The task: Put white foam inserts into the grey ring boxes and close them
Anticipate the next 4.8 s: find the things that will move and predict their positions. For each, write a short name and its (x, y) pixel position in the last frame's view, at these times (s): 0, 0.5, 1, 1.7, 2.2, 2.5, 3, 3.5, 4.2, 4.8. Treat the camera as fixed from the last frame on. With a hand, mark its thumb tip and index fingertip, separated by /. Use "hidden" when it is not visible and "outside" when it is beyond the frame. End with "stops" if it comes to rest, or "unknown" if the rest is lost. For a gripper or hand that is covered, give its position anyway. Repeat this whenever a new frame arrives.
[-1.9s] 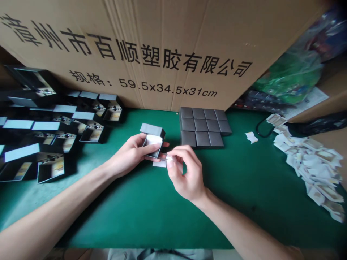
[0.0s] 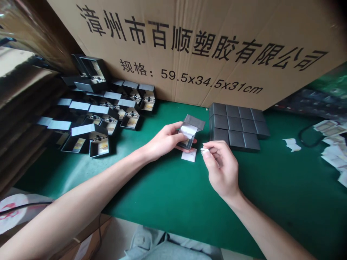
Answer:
right hand: (205, 152)/(203, 148) (205, 152)/(203, 149) (204, 151)/(202, 149) (204, 153)/(200, 151) stops

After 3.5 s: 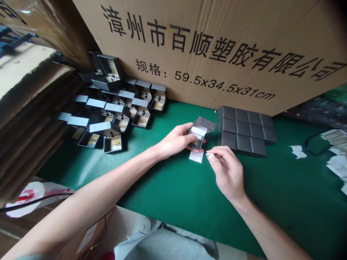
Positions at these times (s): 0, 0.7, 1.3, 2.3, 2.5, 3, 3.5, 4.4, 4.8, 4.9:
grey ring box: (200, 134) (200, 134) (200, 135) (201, 135) (201, 134) (202, 134) (201, 134) (209, 138) stops
white folded liner insert: (209, 155) (209, 154) (210, 153) (209, 157) (209, 157) (211, 156) (213, 157) (217, 148) (213, 147) (211, 145)
left hand: (200, 138)/(204, 135) (201, 138)/(204, 134) (201, 139)/(204, 135) (203, 137)/(205, 135) (204, 137)/(205, 135) (205, 134)/(207, 133) (199, 135)/(206, 130) (203, 149)/(213, 124) (206, 144)/(209, 119) (205, 142)/(207, 116)
right hand: (211, 156)/(207, 156) (211, 154)/(207, 154) (211, 154)/(207, 154) (208, 157)/(206, 155) (208, 158)/(206, 155) (210, 157)/(208, 154) (212, 157)/(210, 151) (212, 153)/(219, 148) (210, 153)/(213, 144) (209, 154)/(213, 142)

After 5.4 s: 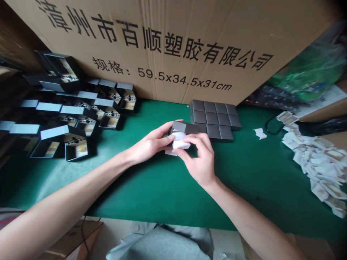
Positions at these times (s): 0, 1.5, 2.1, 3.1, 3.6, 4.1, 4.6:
grey ring box: (182, 134) (180, 130) stops
white folded liner insert: (180, 141) (179, 136) (180, 132) (180, 134) (180, 133) (179, 131) (177, 131)
left hand: (177, 135)/(183, 122) (178, 135)/(179, 125) (176, 135)/(181, 122) (178, 141)/(180, 128) (179, 146)/(181, 126) (179, 144)/(179, 125) (174, 141)/(178, 127)
right hand: (174, 149)/(182, 143) (184, 142)/(182, 137) (184, 141)/(181, 134) (185, 143)/(184, 137) (184, 143)/(184, 138) (182, 142)/(181, 138) (181, 144)/(179, 139)

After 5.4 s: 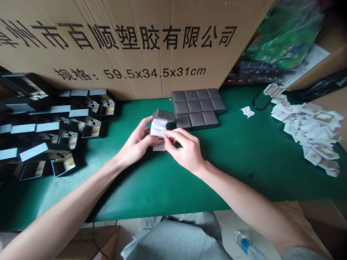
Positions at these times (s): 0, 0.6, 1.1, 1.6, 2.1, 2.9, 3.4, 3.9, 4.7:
white folded liner insert: (158, 128) (159, 128) (158, 127) (156, 127) (160, 131) (162, 130) (161, 130) (163, 132) (163, 134)
left hand: (160, 137)/(159, 120) (158, 136)/(159, 116) (159, 135)/(158, 116) (159, 130)/(159, 119) (162, 140)/(160, 121) (160, 133)/(164, 122) (160, 134)/(159, 134) (165, 134)/(167, 129) (166, 135)/(167, 128)
right hand: (168, 138)/(161, 136) (167, 139)/(158, 138) (168, 138)/(156, 136) (171, 136)/(162, 133) (162, 133)/(171, 147) (164, 132)/(172, 145) (166, 130)/(174, 145) (165, 131)/(174, 143) (166, 132)/(170, 144)

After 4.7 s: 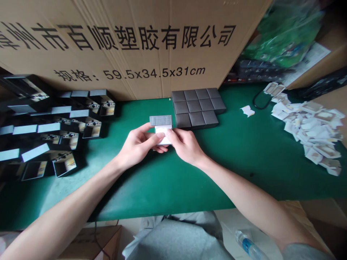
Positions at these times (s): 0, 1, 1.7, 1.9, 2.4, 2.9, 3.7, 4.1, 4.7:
grey ring box: (162, 130) (162, 130) (162, 129) (161, 129) (162, 129) (161, 128) (158, 128) (146, 118) (148, 123)
white folded liner insert: (163, 134) (163, 133) (163, 133) (163, 133) (163, 134) (163, 133) (160, 132) (148, 123) (148, 127)
left hand: (166, 135)/(167, 128) (164, 135)/(167, 129) (166, 136)/(167, 129) (164, 136)/(167, 129) (163, 136)/(167, 129) (164, 135)/(163, 131) (163, 131)/(162, 129) (150, 122)/(146, 125) (148, 124)/(146, 128)
right hand: (166, 131)/(170, 144) (165, 132)/(171, 144) (165, 131)/(171, 144) (165, 132)/(172, 145) (164, 133)/(171, 144) (164, 132)/(171, 144) (161, 137)/(168, 146) (167, 130)/(167, 141) (154, 150)/(153, 145)

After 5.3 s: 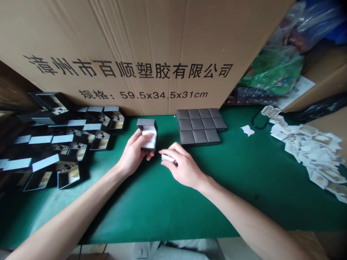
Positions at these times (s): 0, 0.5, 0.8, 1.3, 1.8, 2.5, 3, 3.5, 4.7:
grey ring box: (147, 135) (148, 134) (149, 135) (153, 141) (165, 146) (166, 146) (167, 146) (167, 148) (172, 157)
white folded liner insert: (149, 139) (149, 138) (150, 139) (153, 144) hidden hidden hidden hidden (169, 163)
white square foam insert: (168, 158) (168, 153) (167, 153) (166, 152) (166, 146) (164, 145) (166, 145) (166, 146) (171, 156)
left hand: (152, 135)/(151, 135) (152, 134)/(150, 137) (153, 135)/(152, 137) (158, 139)/(158, 141) (171, 151)/(167, 139) (173, 152)/(166, 138) (173, 152)/(166, 139) (172, 152)/(167, 138) (176, 163)/(173, 146)
right hand: (163, 161)/(158, 154) (169, 154)/(165, 146) (169, 153)/(169, 152) (169, 155)/(166, 150) (168, 155)/(165, 152) (170, 151)/(165, 146) (171, 149)/(168, 145) (172, 148)/(167, 144) (175, 148)/(172, 146)

